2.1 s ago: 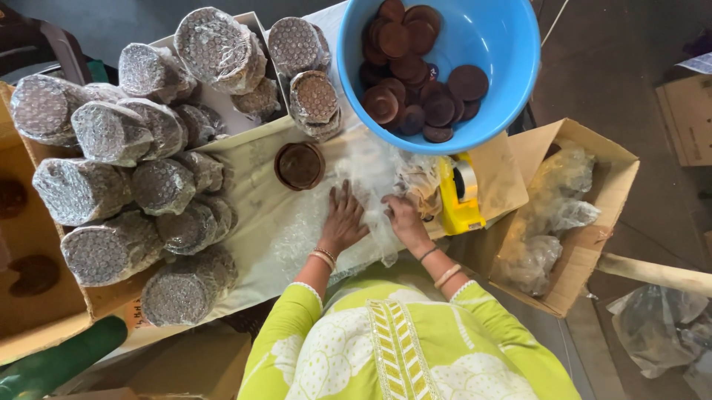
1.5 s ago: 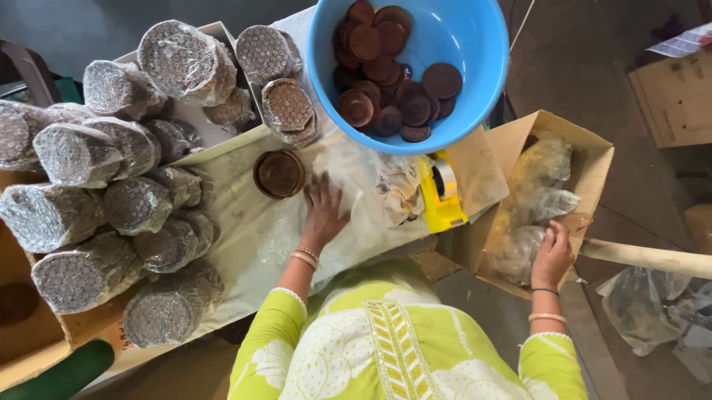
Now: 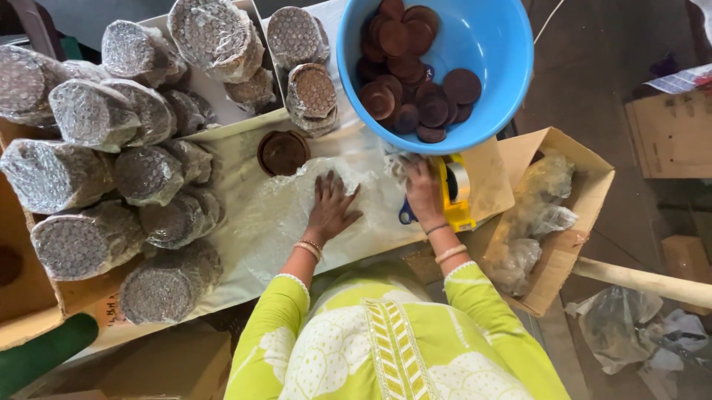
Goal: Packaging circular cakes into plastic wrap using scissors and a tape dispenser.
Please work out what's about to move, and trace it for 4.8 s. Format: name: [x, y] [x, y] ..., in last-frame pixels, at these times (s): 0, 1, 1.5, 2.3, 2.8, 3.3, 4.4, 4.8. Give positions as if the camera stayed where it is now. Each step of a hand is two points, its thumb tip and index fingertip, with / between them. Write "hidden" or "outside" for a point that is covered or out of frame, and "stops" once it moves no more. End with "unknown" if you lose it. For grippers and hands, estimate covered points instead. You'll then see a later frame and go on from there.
blue-handled scissors: [407, 209] [413, 232] [394, 257] [390, 250] [381, 235] [376, 228] [364, 208] [362, 201]
left hand: [361, 214]/[358, 184] [368, 218]/[354, 176] [368, 217]/[354, 174] [366, 221]/[354, 173] [365, 221]/[353, 174] [366, 221]/[352, 173] [353, 203]/[346, 171] [356, 204]/[343, 168]
right hand: [406, 178]/[400, 160] [415, 250]/[418, 227] [392, 271]/[394, 252] [387, 261]/[389, 245] [380, 249]/[383, 235] [374, 244]/[378, 229] [361, 222]/[366, 209] [358, 216]/[364, 203]

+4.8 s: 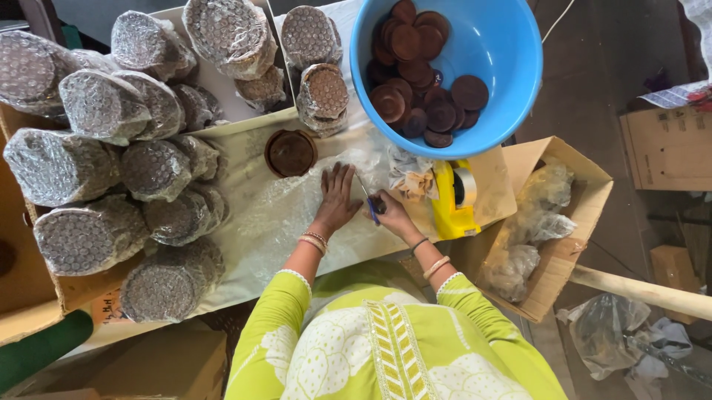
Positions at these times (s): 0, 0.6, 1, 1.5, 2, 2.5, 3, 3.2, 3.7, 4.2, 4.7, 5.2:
blue-handled scissors: [368, 199] [370, 194] [369, 199] [365, 196] [362, 191] [360, 183] [358, 179] [360, 172] [380, 207] [381, 215] stops
clear bubble wrap sheet: [318, 206] [314, 205] [307, 207] [304, 208] [302, 210] [300, 211] [299, 210] [300, 209] [294, 210] stops
clear bubble wrap scrap: hidden hidden hidden hidden hidden hidden hidden hidden [366, 169] [366, 169] [364, 165] [504, 262]
left hand: [361, 203]/[351, 166] [364, 208]/[351, 174] [353, 196]/[343, 169] [354, 201]/[345, 171] [354, 204]/[344, 173] [354, 202]/[343, 172] [354, 202]/[343, 172] [354, 202]/[343, 173] [354, 199]/[338, 173] [353, 197]/[338, 173] stops
right hand: [363, 214]/[370, 202] [362, 207]/[374, 197] [364, 214]/[371, 202] [357, 209]/[367, 197] [353, 203]/[363, 193] [350, 195]/[361, 184] [348, 189]/[359, 178] [351, 187]/[362, 176] [390, 213]/[379, 201] [386, 201]/[385, 200] [366, 175]/[363, 168] [506, 263]/[509, 262]

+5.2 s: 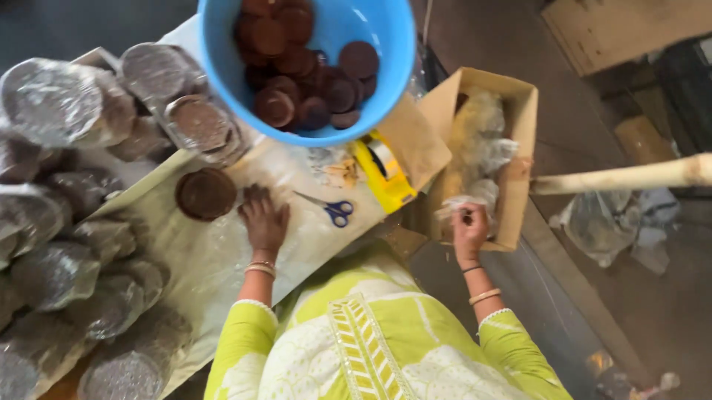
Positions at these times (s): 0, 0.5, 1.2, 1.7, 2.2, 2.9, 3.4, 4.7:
clear bubble wrap sheet: [237, 239] [245, 237] [278, 238] [261, 242] [249, 250] [239, 263] [245, 255] [245, 245]
left hand: [287, 205]/[264, 187] [279, 203]/[267, 186] [331, 237]/[319, 212] [237, 262]/[232, 242] [230, 277]/[217, 261] [251, 319]/[236, 310] [254, 315]/[247, 315] [241, 247]/[239, 235]
right hand: [458, 209]/[460, 207] [435, 223]/[432, 222] [460, 209]/[462, 208] [320, 237]/[304, 223] [304, 210]/[287, 201] [297, 234]/[284, 227] [309, 236]/[289, 224] [297, 247]/[289, 245]

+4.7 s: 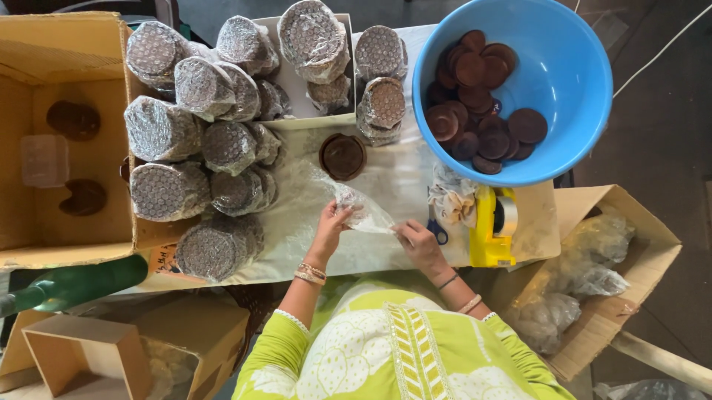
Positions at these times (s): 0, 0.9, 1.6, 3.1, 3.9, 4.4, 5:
clear bubble wrap sheet: [358, 209] [341, 217] [359, 227] [378, 235] [380, 238] [364, 222] [358, 217]
left hand: [350, 208]/[352, 199] [377, 212]/[377, 202] [389, 214]/[385, 210] [410, 214]/[407, 205] [408, 214]/[402, 213] [394, 193]/[387, 180] [410, 222]/[398, 186]
right hand: [398, 236]/[393, 230] [391, 209]/[390, 201] [400, 204]/[401, 202] [422, 199]/[423, 192] [440, 197]/[443, 193] [413, 212]/[424, 199] [420, 223]/[421, 215]

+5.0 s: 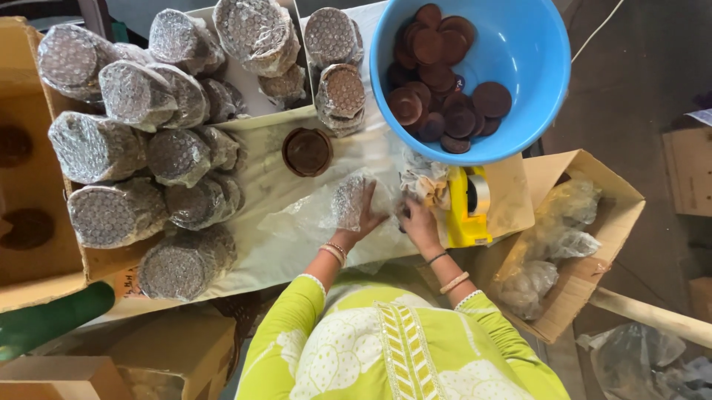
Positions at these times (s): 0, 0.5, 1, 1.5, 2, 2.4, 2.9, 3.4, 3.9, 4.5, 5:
clear bubble wrap sheet: [334, 217] [331, 217] [331, 217] [334, 216] [336, 217] [336, 212] [335, 208] [337, 213] [344, 206] [329, 219] [325, 215]
small clear plastic strip: [400, 204] [403, 189] [406, 205] [406, 220] [420, 241] [504, 280] hidden hidden hidden hidden hidden
left hand: [387, 216]/[371, 180] [387, 214]/[380, 180] [388, 214]/[382, 179] [390, 216]/[383, 181] [391, 218]/[383, 179] [385, 218]/[380, 182] [371, 205]/[369, 192] [360, 204]/[361, 195] [341, 194]/[343, 186] [305, 214]/[302, 212] [302, 219]/[299, 208]
right hand: [397, 216]/[397, 207] [396, 192]/[398, 191] [400, 202]/[402, 201] [402, 217]/[403, 215] [417, 240]/[419, 238] [515, 276]/[525, 274] [481, 287]/[483, 285] [490, 286]/[496, 274] [517, 280]/[518, 276] [376, 245]/[377, 233] [360, 195]/[360, 179]

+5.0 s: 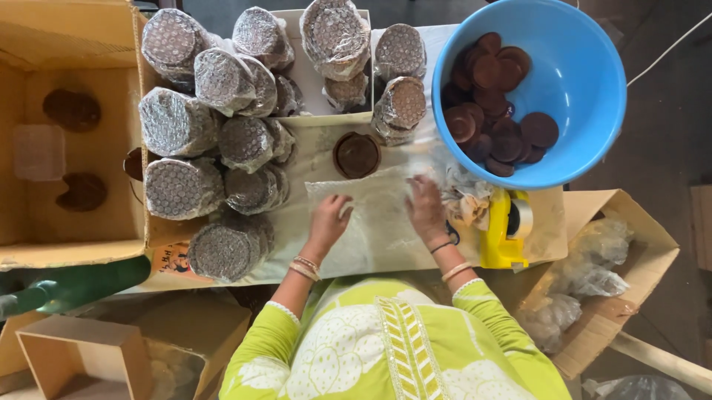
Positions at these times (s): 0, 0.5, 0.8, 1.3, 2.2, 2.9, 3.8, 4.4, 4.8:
round brown cake stack: [356, 156] [356, 156] [356, 156] [356, 156] [356, 156] [360, 161] [358, 168] [405, 207] [387, 182]
left hand: [352, 211]/[349, 200] [352, 224]/[344, 192] [338, 202]/[315, 177] [338, 212]/[341, 206] [330, 186]/[330, 177] [345, 155]/[338, 152] [338, 158]/[334, 144] [354, 211]/[354, 180] [354, 201]/[356, 158]
right hand: [408, 196]/[411, 180] [387, 212]/[401, 187] [390, 210]/[402, 186] [394, 209]/[404, 188] [397, 210]/[403, 187] [396, 211]/[402, 189] [400, 185]/[397, 182] [414, 212]/[417, 193] [390, 194]/[400, 167]

